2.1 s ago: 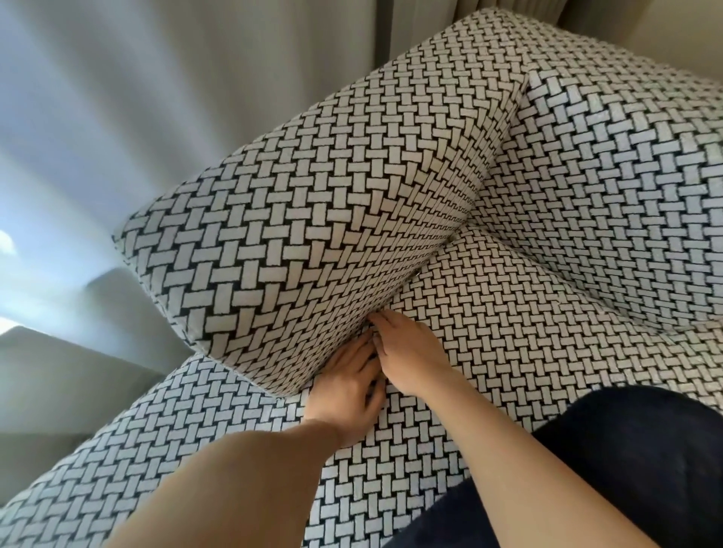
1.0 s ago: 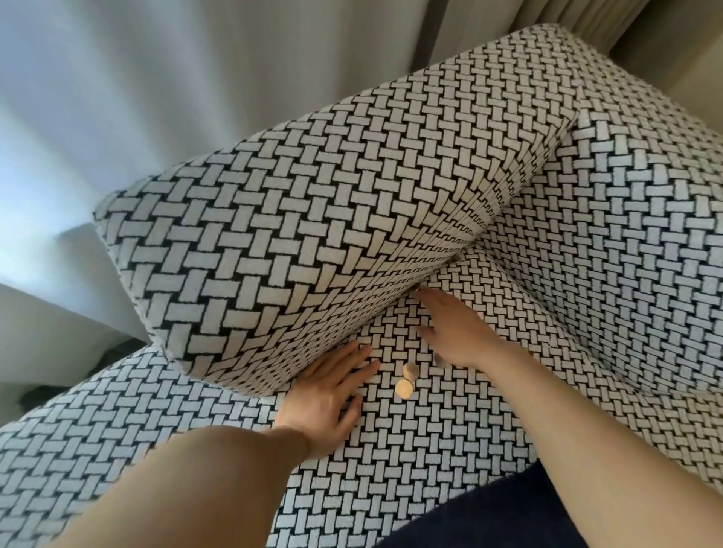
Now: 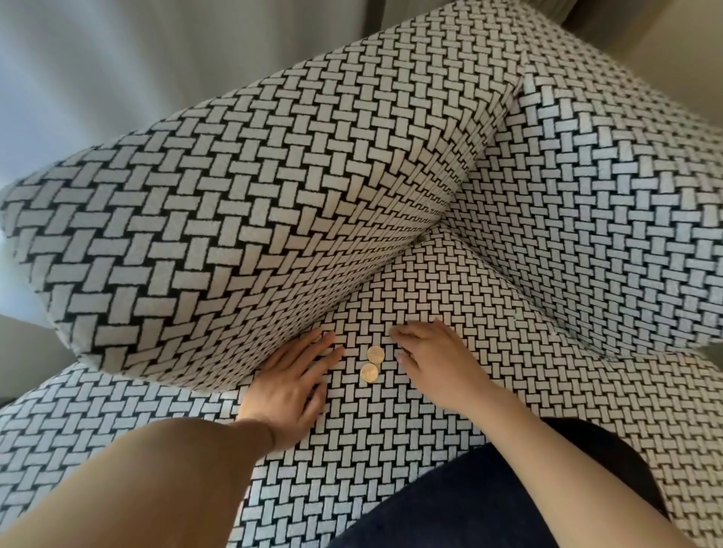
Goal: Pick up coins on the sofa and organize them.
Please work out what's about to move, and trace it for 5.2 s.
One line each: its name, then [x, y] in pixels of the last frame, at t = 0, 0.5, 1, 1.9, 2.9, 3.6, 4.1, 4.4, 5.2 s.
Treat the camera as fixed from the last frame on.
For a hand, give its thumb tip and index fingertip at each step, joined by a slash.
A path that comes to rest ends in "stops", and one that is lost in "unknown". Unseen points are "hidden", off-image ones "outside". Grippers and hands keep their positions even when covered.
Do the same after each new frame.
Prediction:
left hand: [325, 382]/[338, 346] [325, 384]/[339, 346] [326, 375]/[336, 348] [326, 375]/[336, 347] [327, 373]/[336, 345] [328, 375]/[337, 346] [363, 349]/[376, 320] [375, 321]/[390, 292] [372, 324]/[387, 293]
right hand: [395, 347]/[385, 320] [417, 289]/[413, 267] [405, 261]/[420, 228] [389, 268]/[409, 242] [417, 315]/[411, 300] [467, 301]/[495, 279] [471, 304]/[492, 278] [478, 297]/[492, 281] [480, 267]/[504, 262]

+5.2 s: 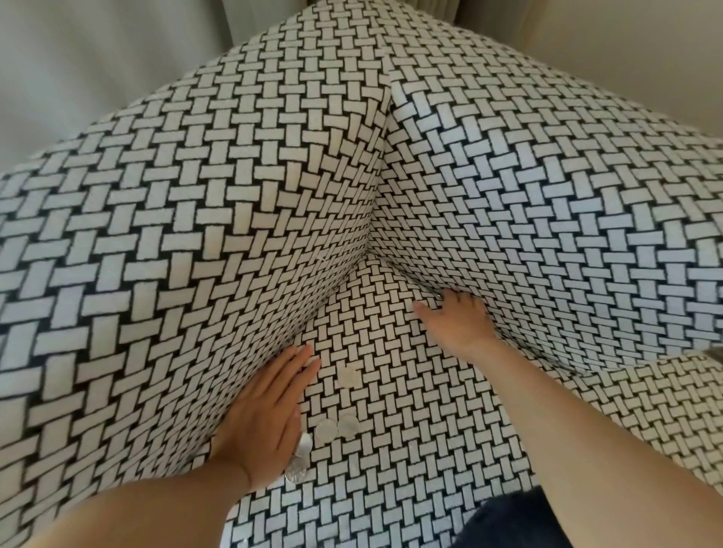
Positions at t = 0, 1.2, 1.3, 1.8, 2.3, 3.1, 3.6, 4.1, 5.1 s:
right hand: [416, 300]/[446, 284] [441, 350]/[430, 345] [465, 338]/[474, 321] [475, 327]/[506, 326] [477, 330]/[504, 326] [394, 351]/[404, 369] [427, 308]/[453, 293] [431, 299]/[429, 295] [502, 353]/[523, 346]

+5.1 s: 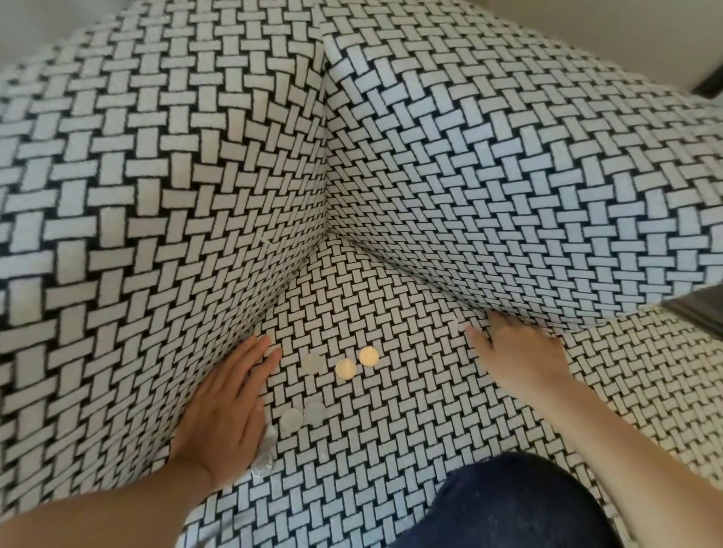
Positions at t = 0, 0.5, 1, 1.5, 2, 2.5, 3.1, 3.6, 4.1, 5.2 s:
left hand: [259, 392]/[274, 347] [259, 392]/[273, 346] [262, 392]/[276, 345] [268, 394]/[278, 343] [268, 394]/[279, 347] [247, 408]/[234, 390] [219, 479]/[215, 451] [268, 458]/[262, 420] [277, 453]/[279, 440] [301, 434]/[310, 403]
right hand: [468, 324]/[490, 315] [455, 311]/[488, 302] [372, 295]/[374, 270] [288, 274]/[306, 233] [290, 296]/[282, 257] [252, 382]/[240, 331] [255, 453]/[209, 409] [363, 356]/[370, 313] [342, 379]/[336, 356] [348, 387]/[347, 389]

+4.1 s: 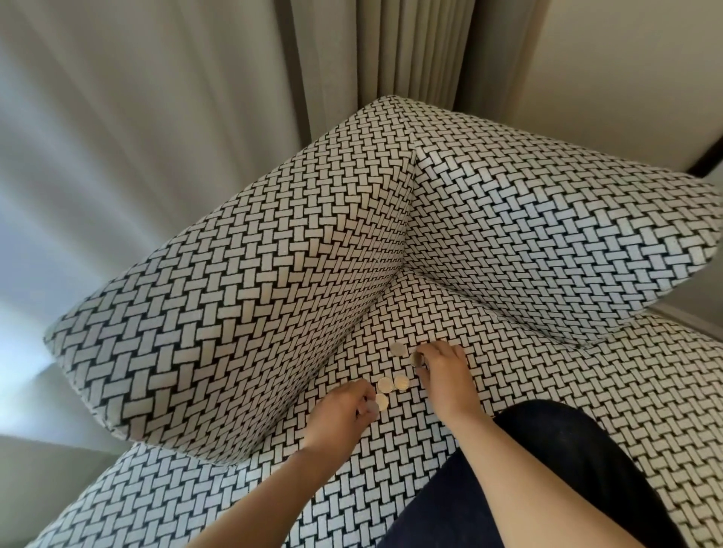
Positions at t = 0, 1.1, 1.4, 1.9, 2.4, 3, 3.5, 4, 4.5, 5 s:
silver coin: [401, 383] [401, 383] [424, 390] hidden hidden hidden hidden hidden hidden hidden
left hand: [375, 406]/[376, 396] [390, 398]/[397, 376] [404, 388]/[409, 372] [403, 380]/[403, 338] [402, 368]/[402, 360] [448, 397]/[459, 398] [568, 335]/[579, 325] [623, 220]/[611, 224] [641, 169]/[654, 148] [623, 189]/[642, 154]
right hand: [420, 360]/[414, 346] [423, 369]/[423, 371] [428, 371]/[430, 376] [426, 376]/[423, 372] [428, 390]/[420, 384] [436, 386]/[433, 379] [556, 344]/[550, 330] [714, 179]/[673, 186] outside/[693, 135] [704, 132]/[642, 158]

